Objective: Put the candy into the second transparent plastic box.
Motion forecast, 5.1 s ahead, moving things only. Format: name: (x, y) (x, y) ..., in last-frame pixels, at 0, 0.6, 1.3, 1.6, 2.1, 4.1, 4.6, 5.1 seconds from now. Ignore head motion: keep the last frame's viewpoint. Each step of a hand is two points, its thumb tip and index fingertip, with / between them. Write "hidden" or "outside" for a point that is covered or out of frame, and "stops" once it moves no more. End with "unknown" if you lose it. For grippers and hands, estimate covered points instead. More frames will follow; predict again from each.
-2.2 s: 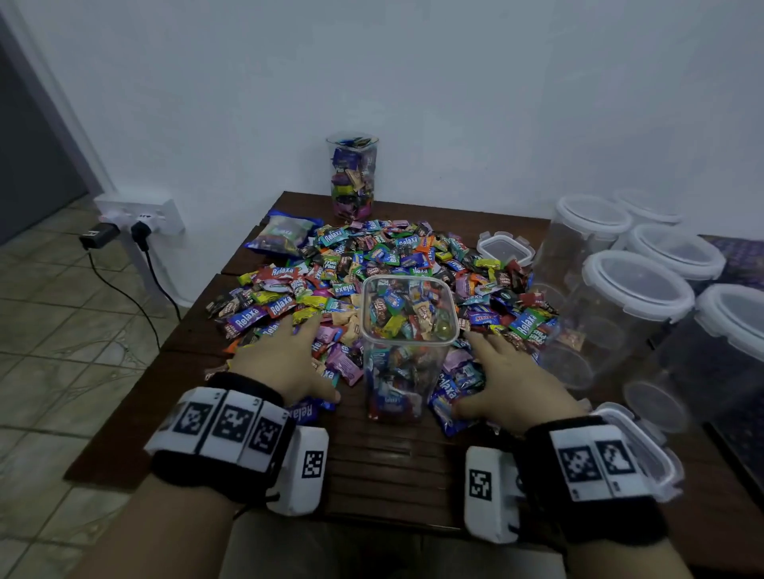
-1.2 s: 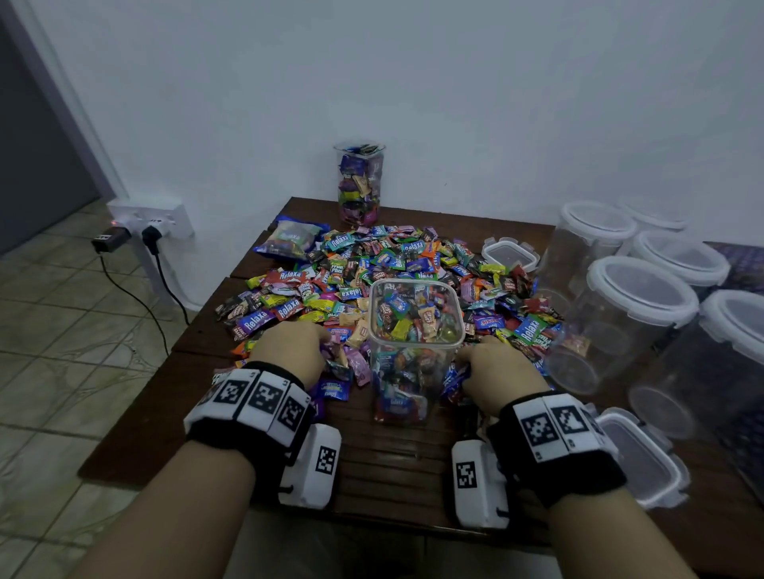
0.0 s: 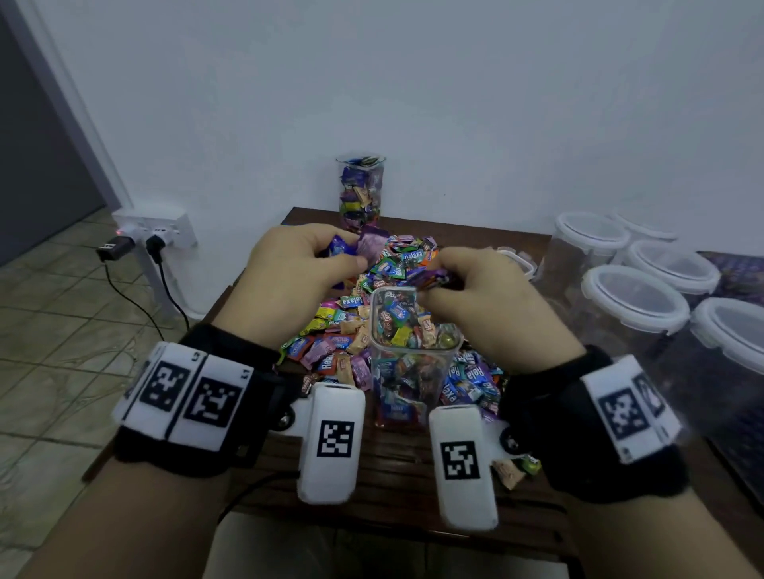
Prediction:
handful of candies with purple and blue wrappers: (356, 247) (412, 248) (424, 283) hidden hidden hidden hidden hidden
left hand: (364, 255)/(369, 246) (418, 261)/(424, 249) (442, 295)/(455, 277) (435, 285)/(450, 268) (328, 345)/(326, 357) (373, 332)/(372, 333) (371, 312)/(368, 320) (366, 255)/(372, 257)
right hand: (419, 287)/(427, 291) (428, 300)/(434, 257) (401, 361)/(423, 297) (405, 366)/(420, 299) (480, 422)/(485, 424) (423, 331)/(428, 338) (439, 300)/(437, 306) (461, 247)/(444, 243)

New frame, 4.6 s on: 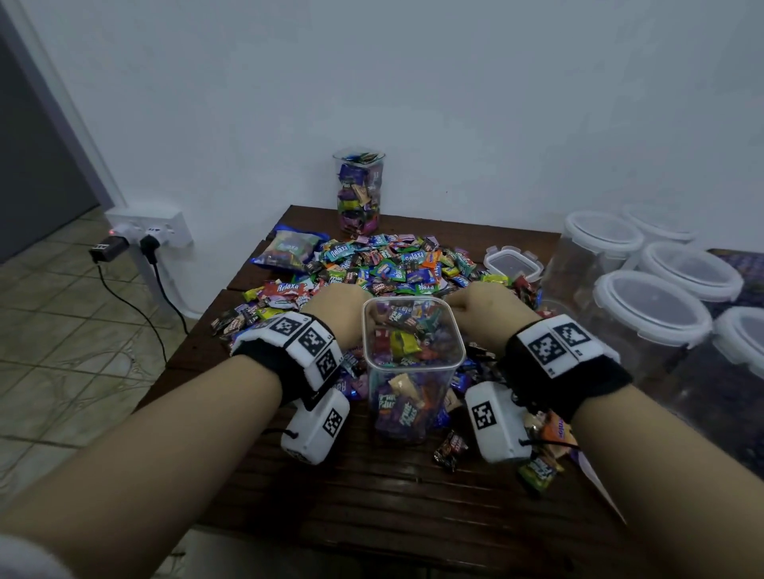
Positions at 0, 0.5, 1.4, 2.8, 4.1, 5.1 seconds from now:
handful of candies with dark red wrapper: hidden (369, 275) (399, 270) hidden hidden hidden
left hand: (370, 318)/(366, 327) (364, 260)/(369, 263) (389, 251)/(402, 249) (342, 280)/(338, 261) (348, 315)/(343, 315) (341, 254)/(337, 267)
right hand: (441, 307)/(439, 312) (464, 254)/(447, 249) (402, 361)/(447, 258) (439, 359)/(457, 283) (445, 326)/(449, 326) (469, 264)/(468, 275)

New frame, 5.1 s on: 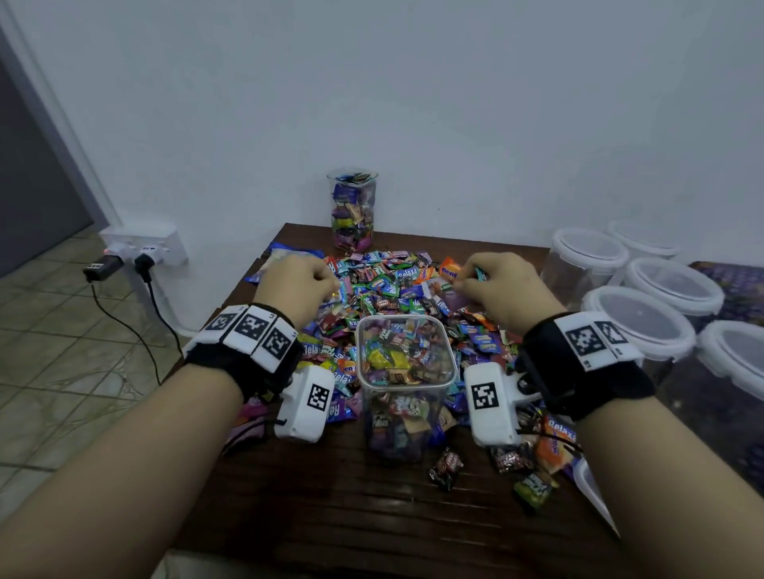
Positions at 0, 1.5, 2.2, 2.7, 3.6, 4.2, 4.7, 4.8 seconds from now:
handful of candies with red and light blue wrappers: (333, 284) (343, 247) (385, 270) (405, 363) hidden hidden hidden hidden
left hand: (335, 273)/(331, 286) (351, 250)/(349, 262) (391, 271)/(393, 279) (419, 341)/(430, 346) (273, 353)/(243, 332) (334, 374)/(327, 329) (311, 351)/(310, 347) (310, 346)/(308, 340)
right hand: (460, 282)/(459, 293) (390, 335)/(399, 288) (388, 411)/(413, 330) (393, 413)/(414, 324) (468, 345)/(509, 327) (430, 377)/(432, 339) (440, 368)/(434, 350) (447, 363)/(436, 353)

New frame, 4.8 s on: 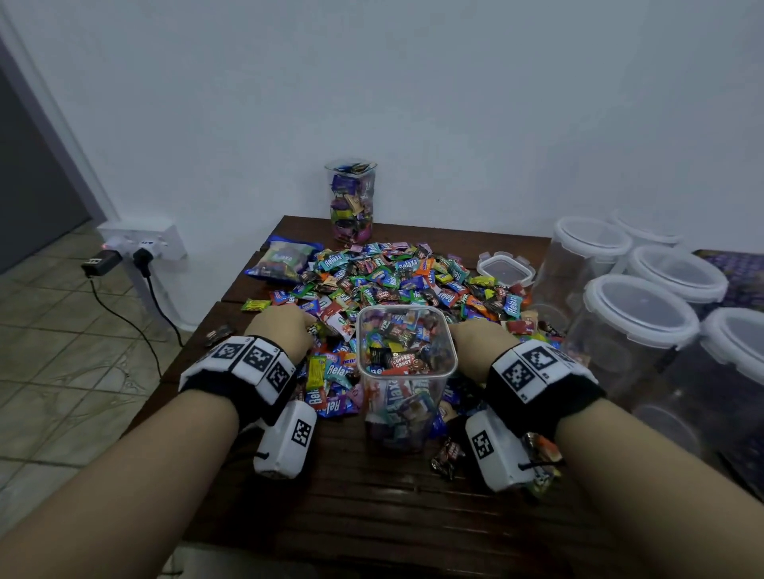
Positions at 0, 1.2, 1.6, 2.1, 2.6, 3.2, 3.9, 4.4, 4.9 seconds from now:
handful of candies with yellow and red-blue wrappers: hidden (348, 272) (368, 255) (408, 326) (401, 359) stops
left hand: (311, 338)/(308, 333) (348, 265)/(364, 251) (366, 241)/(390, 223) (418, 315)/(445, 301) (437, 321)/(467, 304) (257, 287)/(248, 295) (294, 294)/(253, 287) (359, 311)/(329, 282) (331, 312)/(332, 321)
right hand: (448, 354)/(437, 344) (390, 319)/(384, 326) (388, 325)/(379, 293) (390, 396)/(416, 298) (404, 393)/(417, 310) (455, 310)/(465, 272) (449, 295)/(472, 289) (414, 327)/(418, 286) (432, 308)/(435, 312)

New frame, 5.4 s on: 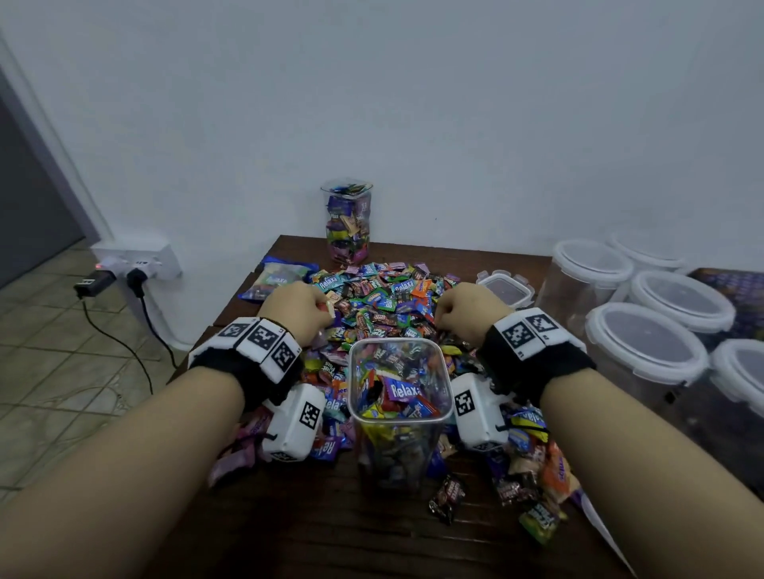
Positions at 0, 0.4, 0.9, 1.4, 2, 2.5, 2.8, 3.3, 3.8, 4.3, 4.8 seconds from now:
handful of candies with red, green and blue wrappers: (327, 306) (332, 277) (345, 288) (357, 284) (409, 356) (408, 388) (408, 388) hidden hidden hidden hidden
handful of candies with dark wrappers: (439, 313) (442, 273) (408, 345) (388, 391) hidden hidden hidden hidden hidden hidden hidden
left hand: (328, 316)/(322, 320) (343, 283)/(341, 283) (358, 296)/(359, 302) (370, 292)/(372, 294) (428, 368)/(436, 373) (428, 346)/(430, 351) (374, 303)/(370, 315) (337, 409)/(321, 339) (333, 403)/(333, 344) (310, 370)/(306, 380) (308, 344)/(303, 354)
right hand: (442, 313)/(438, 323) (444, 284)/(434, 293) (408, 348)/(394, 357) (395, 419)/(411, 316) (388, 447)/(415, 327) (385, 445)/(409, 331) (386, 446)/(411, 330) (445, 431)/(440, 337) (442, 404)/(430, 348) (448, 367)/(446, 366) (469, 341)/(452, 347)

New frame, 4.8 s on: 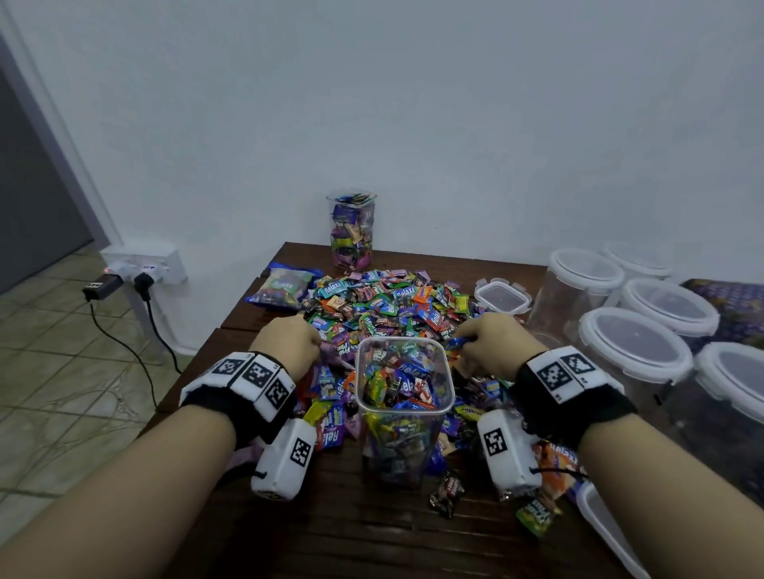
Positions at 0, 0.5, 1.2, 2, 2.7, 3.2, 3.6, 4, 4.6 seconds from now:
handful of candies with pink and yellow wrappers: (327, 350) (330, 304) (341, 308) (383, 291) (387, 374) hidden hidden hidden hidden
handful of candies with orange, blue and tan wrappers: (457, 344) (462, 297) (399, 368) (402, 375) hidden hidden hidden hidden hidden
left hand: (313, 345)/(308, 355) (330, 301)/(323, 312) (347, 300)/(345, 309) (392, 287)/(404, 283) (403, 324)/(423, 311) (428, 361)/(448, 353) (425, 379)/(442, 372) (354, 308)/(372, 300) (314, 440)/(324, 347)
right hand: (468, 343)/(452, 349) (463, 291)/(447, 291) (409, 346)/(384, 351) (391, 437)/(404, 345) (393, 435)/(410, 348) (394, 436)/(413, 348) (394, 438)/(407, 352) (431, 438)/(409, 351) (442, 445)/(420, 358)

